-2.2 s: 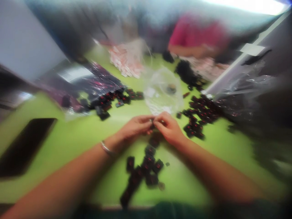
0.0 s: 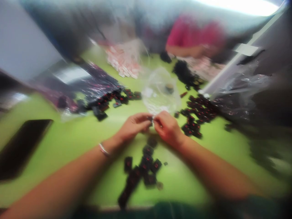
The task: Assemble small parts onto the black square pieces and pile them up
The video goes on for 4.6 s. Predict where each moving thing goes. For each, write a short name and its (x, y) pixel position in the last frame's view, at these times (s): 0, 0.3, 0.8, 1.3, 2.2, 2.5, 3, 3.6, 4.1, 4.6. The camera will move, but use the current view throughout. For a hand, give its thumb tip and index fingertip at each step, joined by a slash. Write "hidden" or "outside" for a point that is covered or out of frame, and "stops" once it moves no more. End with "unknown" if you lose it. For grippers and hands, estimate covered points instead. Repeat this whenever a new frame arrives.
left hand: (152, 123)/(153, 117) (151, 124)/(153, 118) (149, 121)/(150, 115) (149, 118)/(149, 112) (149, 119)/(149, 113) (151, 122)/(152, 113) (151, 125)/(153, 118) (152, 123)/(153, 117) (153, 125)/(154, 119) (152, 123)/(152, 117)
right hand: (156, 121)/(154, 124) (156, 122)/(152, 123) (156, 125)/(149, 121) (157, 122)/(152, 112) (156, 124)/(149, 118) (154, 120)/(153, 122) (154, 123)/(155, 126) stops

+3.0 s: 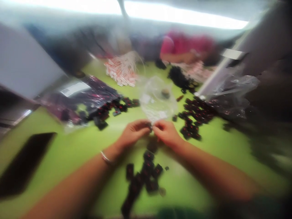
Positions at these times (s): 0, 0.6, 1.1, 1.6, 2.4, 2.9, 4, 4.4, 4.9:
right hand: (153, 128)/(153, 131) (152, 125)/(155, 130) (152, 129)/(155, 131) (152, 127)/(155, 130) (152, 126)/(155, 130) (152, 126)/(156, 130) (151, 124)/(154, 128) (153, 129)/(156, 131) (162, 114)/(160, 119)

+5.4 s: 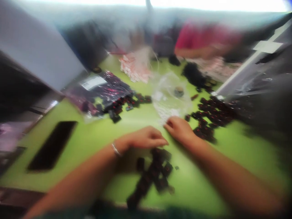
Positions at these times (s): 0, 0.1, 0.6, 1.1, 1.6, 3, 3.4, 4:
black square piece: (165, 149) (166, 156) stops
black square piece: (130, 108) (130, 108) (131, 107) (157, 122) (160, 126) (154, 118) stops
left hand: (165, 144)/(164, 145) (155, 123)/(155, 125) (133, 111)/(134, 109) (158, 122)/(159, 118) (160, 125)/(164, 121) (155, 116)/(155, 113) stops
right hand: (165, 125)/(168, 127) (166, 124)/(167, 126) (169, 123)/(168, 126) (167, 121)/(167, 123) (163, 124)/(163, 127) (175, 114)/(175, 117) (169, 119)/(167, 121) (168, 123)/(167, 124)

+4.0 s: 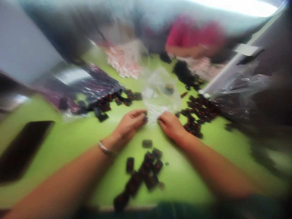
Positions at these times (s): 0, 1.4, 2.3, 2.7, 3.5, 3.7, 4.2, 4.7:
black square piece: (146, 117) (152, 123) stops
left hand: (146, 114)/(146, 111) (151, 125)/(153, 118) (152, 126)/(152, 118) (153, 125)/(152, 118) (154, 127)/(153, 121) stops
right hand: (159, 120)/(158, 122) (153, 123)/(157, 123) (155, 122)/(157, 126) (154, 123)/(156, 126) (155, 124)/(158, 127) (155, 121)/(157, 126) (155, 124)/(157, 126) (156, 123)/(159, 126)

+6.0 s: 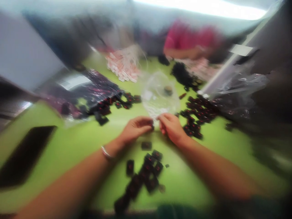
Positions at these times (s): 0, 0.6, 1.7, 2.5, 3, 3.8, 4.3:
black square piece: (152, 125) (157, 153) stops
black square piece: hidden (124, 103) (145, 119) (148, 123) (150, 125) (148, 125) (143, 117)
left hand: (152, 128)/(152, 121) (129, 112)/(132, 103) (146, 120)/(147, 114) (150, 124)/(153, 116) (151, 127)/(155, 119) (148, 124)/(150, 116) (144, 117)/(145, 110)
right hand: (159, 116)/(158, 121) (161, 115)/(162, 119) (159, 121)/(158, 123) (157, 125)/(157, 128) (156, 125)/(154, 128) (153, 131)/(147, 125) (155, 125)/(153, 126)

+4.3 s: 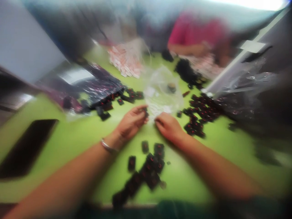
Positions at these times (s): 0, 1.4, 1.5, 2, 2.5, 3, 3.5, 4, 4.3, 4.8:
black square piece: (146, 113) (153, 122) (153, 122) (153, 122) (153, 120) (155, 123) stops
left hand: (148, 114)/(148, 107) (154, 122)/(158, 115) (154, 122)/(158, 115) (153, 123)/(157, 115) (154, 122)/(157, 113) (155, 125)/(157, 116) (155, 123)/(156, 115) (154, 127)/(158, 119) stops
right hand: (157, 122)/(156, 123) (157, 119)/(155, 120) (157, 119)/(155, 121) (156, 121)/(158, 120) (157, 116)/(157, 122) (157, 122)/(158, 125) (156, 120)/(158, 123) (158, 125)/(160, 126) stops

